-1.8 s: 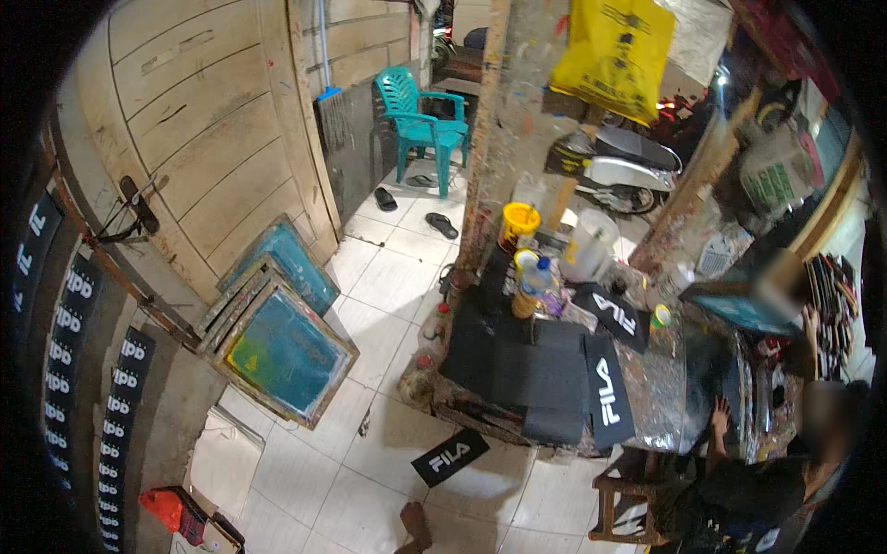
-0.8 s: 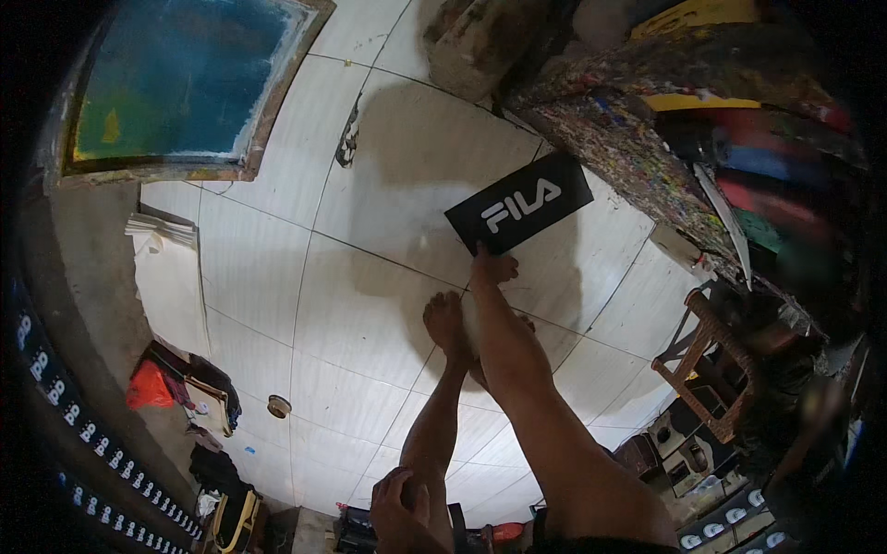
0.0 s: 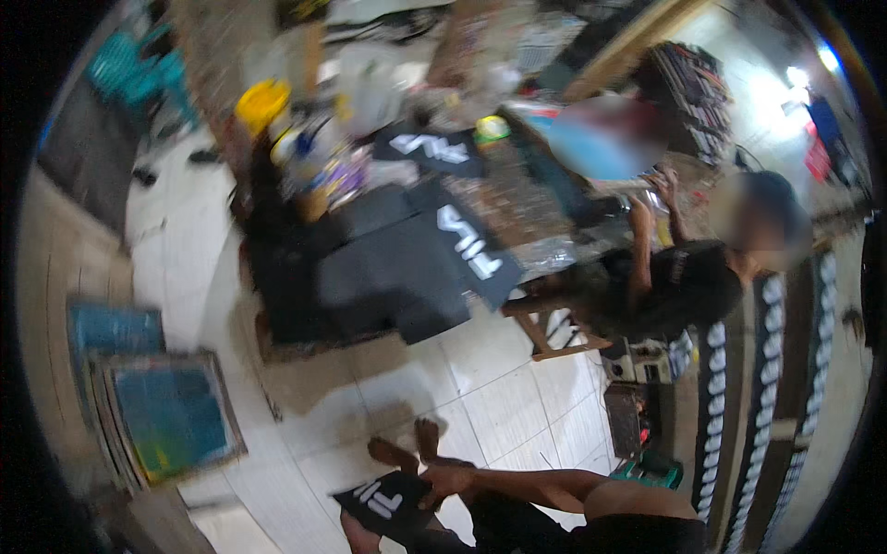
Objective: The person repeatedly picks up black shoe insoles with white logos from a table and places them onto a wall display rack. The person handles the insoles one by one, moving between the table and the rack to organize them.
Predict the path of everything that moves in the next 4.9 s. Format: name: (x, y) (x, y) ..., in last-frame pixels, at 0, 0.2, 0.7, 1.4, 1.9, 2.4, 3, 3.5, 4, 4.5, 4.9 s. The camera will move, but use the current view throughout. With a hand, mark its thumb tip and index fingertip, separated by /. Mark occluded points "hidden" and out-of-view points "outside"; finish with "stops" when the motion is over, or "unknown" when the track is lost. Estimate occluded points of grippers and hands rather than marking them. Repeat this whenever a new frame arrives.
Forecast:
black FILA insole piece: (383, 504) (405, 489) (349, 351) (363, 315) outside outside hidden hidden hidden hidden hidden
black FILA insole piece: (468, 245) (468, 245) (463, 240) (445, 244) (430, 284) outside outside hidden hidden hidden hidden
left hand: (349, 498)/(364, 480) (349, 453)/(369, 439) (272, 371)/(296, 355) (280, 404)/(286, 391) outside outside outside outside unknown
right hand: (419, 505)/(411, 496) (424, 510)/(407, 494) (485, 285)/(486, 280) (474, 244)/(477, 240) (440, 298)/(439, 275) outside outside unknown

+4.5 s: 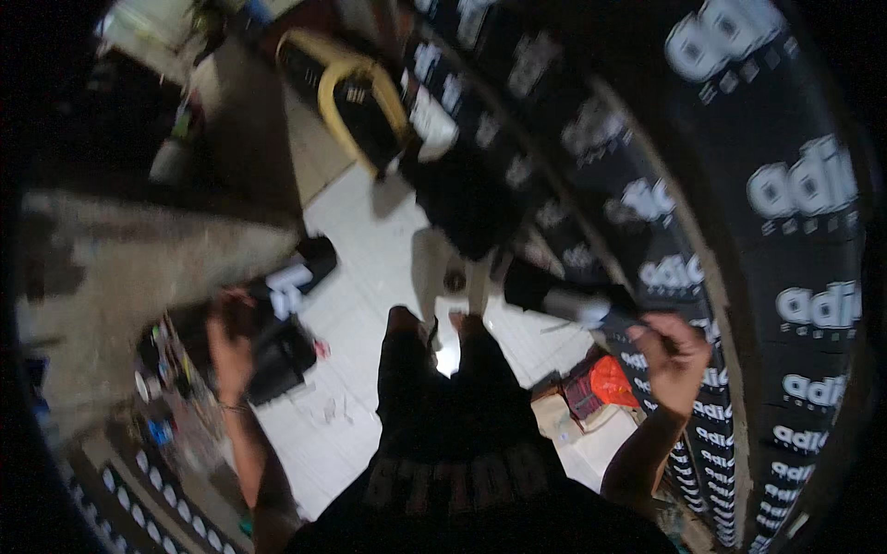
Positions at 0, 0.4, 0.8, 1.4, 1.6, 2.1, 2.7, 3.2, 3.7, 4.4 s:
black FILA insole piece: (291, 284) (395, 167) (438, 178) (480, 212) (498, 214) (500, 263) hidden hidden (445, 153) (693, 16)
black FILA insole piece: (568, 298) (583, 191) (536, 315) (594, 370) (676, 371) hidden hidden hidden hidden hidden
left hand: (243, 326)/(241, 298) (360, 151)/(360, 154) (442, 149)/(450, 144) (477, 174)/(482, 171) (491, 178)/(498, 176) (481, 232)/(491, 222) (392, 172)/(405, 157) (403, 168)/(417, 152) (353, 140)/(367, 113) (322, 143)/(385, 135)
right hand: (639, 335)/(646, 328) (643, 288)/(647, 291) (567, 381)/(578, 376) (614, 421)/(621, 413) (693, 418)/(693, 415) unknown

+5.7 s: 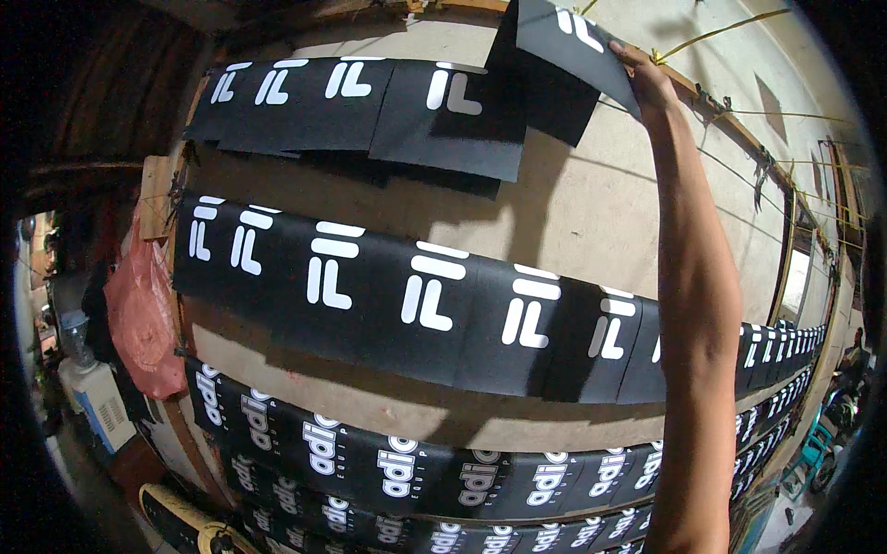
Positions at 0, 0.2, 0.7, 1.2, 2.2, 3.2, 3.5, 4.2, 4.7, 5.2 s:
black FILA insole piece: (561, 48) (568, 99) (577, 165) hidden hidden hidden hidden hidden hidden hidden
left hand: outside/(393, 549) outside/(397, 546) outside outside unknown
right hand: (611, 43)/(599, 50) (619, 86)/(611, 88) (622, 130)/(626, 103) unknown

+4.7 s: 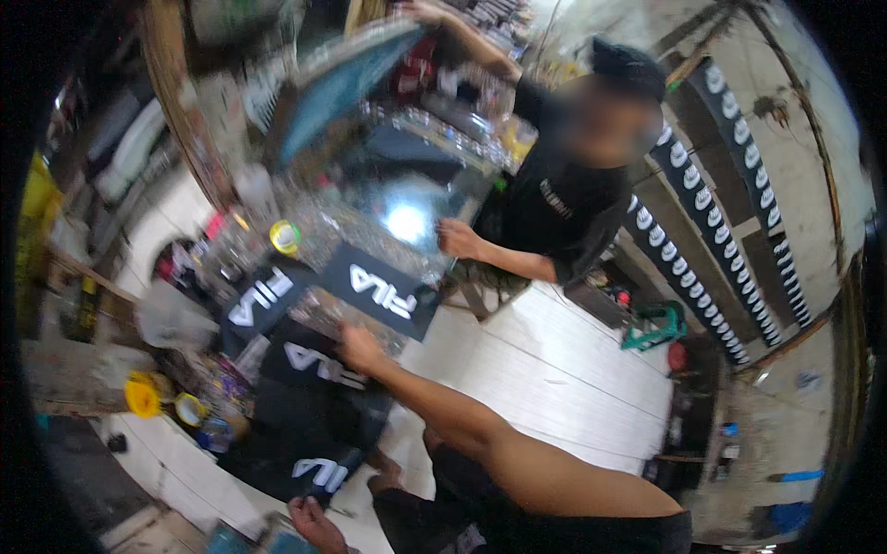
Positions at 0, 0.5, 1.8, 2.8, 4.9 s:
black FILA insole piece: (319, 474) outside (619, 550) outside hidden
black FILA insole piece: (313, 366) (434, 426) (599, 532) outside hidden
left hand: (311, 501)/(304, 501) (265, 469)/(257, 460) (597, 525)/(596, 520) (675, 549)/(673, 548) outside
right hand: (339, 344)/(343, 330) (439, 375)/(441, 358) (612, 530)/(608, 527) outside unknown

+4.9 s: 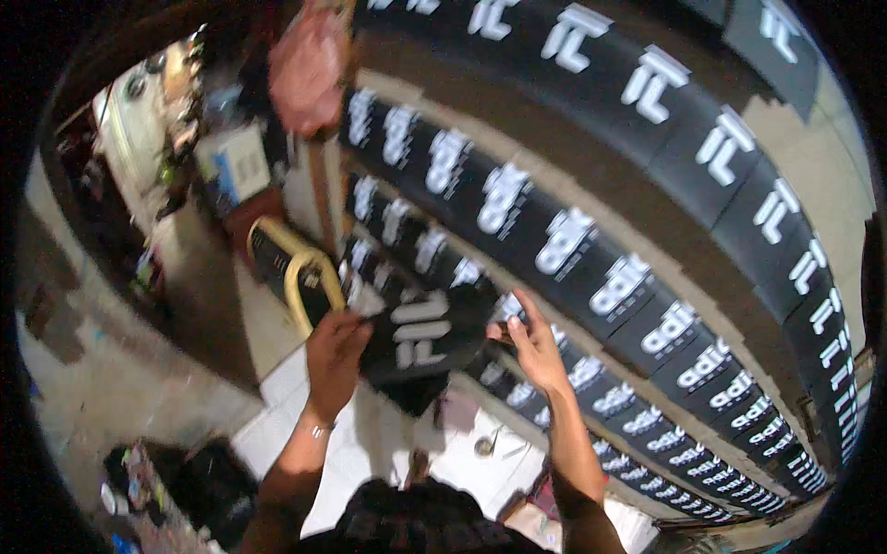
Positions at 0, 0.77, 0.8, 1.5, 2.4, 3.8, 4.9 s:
black FILA insole piece: (423, 335) (674, 340) (738, 292) hidden hidden hidden hidden
left hand: (362, 337)/(357, 327) (395, 420)/(404, 419) (401, 421)/(409, 417) (479, 427)/(486, 424) outside outside outside
right hand: (522, 312)/(531, 279) (738, 342)/(736, 364) (796, 316)/(788, 331) unknown

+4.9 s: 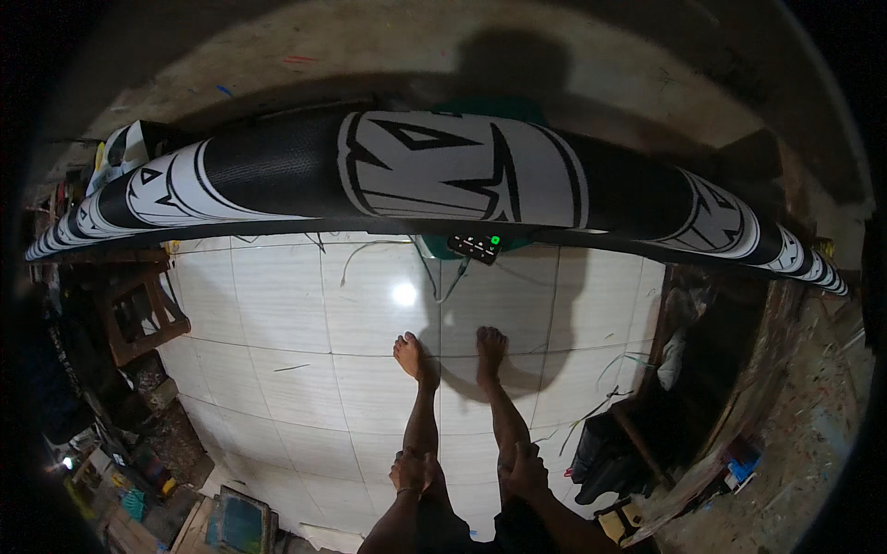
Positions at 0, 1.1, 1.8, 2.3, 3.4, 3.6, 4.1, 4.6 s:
left hand: (429, 456)/(411, 451) (429, 456)/(408, 451) (429, 456)/(409, 450) (436, 455)/(417, 452) (435, 500)/(419, 483) (376, 516)/(380, 501) (282, 523)/(291, 516) (262, 517)/(276, 513)
right hand: (503, 469)/(524, 442) (502, 465)/(522, 442) (501, 463)/(519, 442) (508, 453)/(524, 434) (486, 475)/(500, 453) (407, 485)/(411, 461) (302, 424)/(314, 422) (155, 438)/(159, 439)

